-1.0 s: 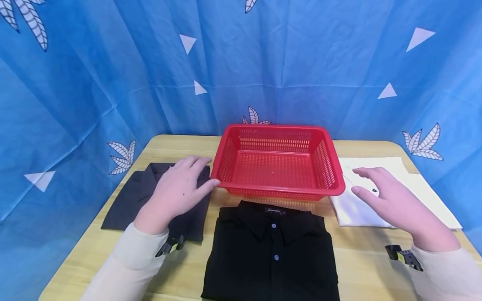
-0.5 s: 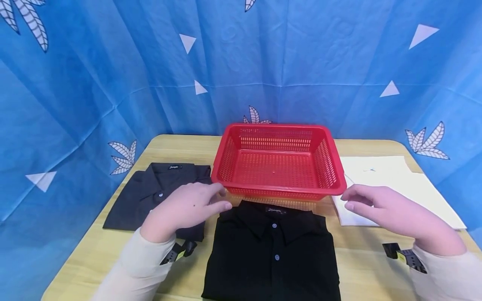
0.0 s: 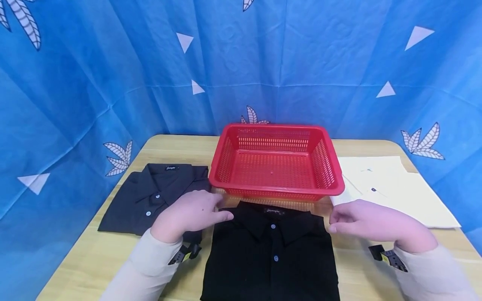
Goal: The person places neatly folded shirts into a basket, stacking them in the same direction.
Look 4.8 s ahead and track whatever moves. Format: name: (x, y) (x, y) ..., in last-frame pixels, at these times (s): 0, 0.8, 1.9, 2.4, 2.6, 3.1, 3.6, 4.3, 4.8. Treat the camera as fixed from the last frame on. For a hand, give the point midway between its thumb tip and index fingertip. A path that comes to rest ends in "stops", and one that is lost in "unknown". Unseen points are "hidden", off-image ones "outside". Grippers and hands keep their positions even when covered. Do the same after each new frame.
folded black shirt: (272, 253) (272, 253) (272, 254) (272, 254) (273, 253) (273, 252) (272, 253) (275, 237) (275, 232)
left hand: (222, 215) (221, 229) (229, 239) (231, 239) (231, 238) (229, 236) (226, 237) (235, 203) (227, 193)
right hand: (330, 231) (326, 244) (311, 246) (310, 250) (308, 247) (309, 248) (308, 251) (316, 228) (323, 218)

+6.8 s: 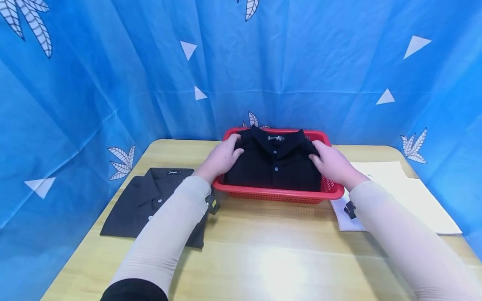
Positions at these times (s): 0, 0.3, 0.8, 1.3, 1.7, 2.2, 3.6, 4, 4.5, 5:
folded black shirt: (273, 163) (274, 165) (273, 169) (275, 170) stops
left hand: (239, 143) (241, 148) (242, 157) (240, 165) (239, 168) (235, 169) (169, 161) (144, 168) (124, 183) (127, 191)
right hand: (307, 153) (305, 158) (302, 158) (304, 159) (300, 163) (303, 166) (213, 237) (202, 218) (203, 205) (204, 206)

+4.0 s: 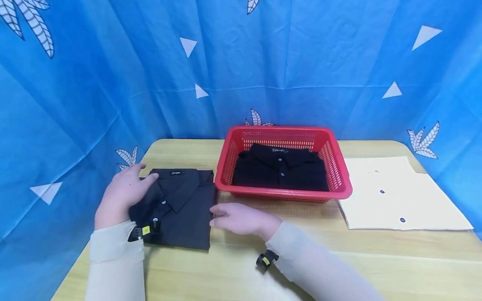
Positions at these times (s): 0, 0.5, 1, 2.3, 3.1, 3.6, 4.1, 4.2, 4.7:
folded dark gray shirt: (166, 208) (166, 208) (167, 209) (175, 219) (172, 211) (207, 178) (262, 157) (271, 152) (291, 145)
left hand: (147, 169) (128, 184) (131, 192) (145, 196) (141, 186) (163, 152) (199, 139) (208, 134) (234, 126)
right hand: (207, 218) (207, 205) (208, 205) (198, 210) (202, 205) (247, 163) (300, 138) (311, 135) (328, 131)

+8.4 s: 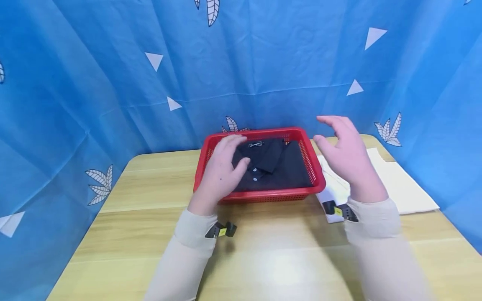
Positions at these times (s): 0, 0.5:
left hand: (246, 150) (331, 202)
right hand: (316, 126) (398, 131)

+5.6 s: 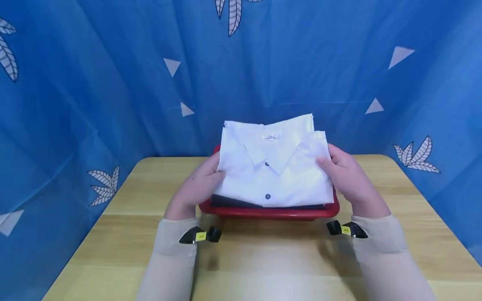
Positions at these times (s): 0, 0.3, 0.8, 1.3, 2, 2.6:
folded white shirt: (273, 166) (269, 162) (268, 168) (268, 175) stops
left hand: (226, 159) (222, 157) (223, 165) (229, 167) (228, 175) (225, 179)
right hand: (313, 149) (309, 149) (306, 150) (303, 153) (301, 167) (304, 170)

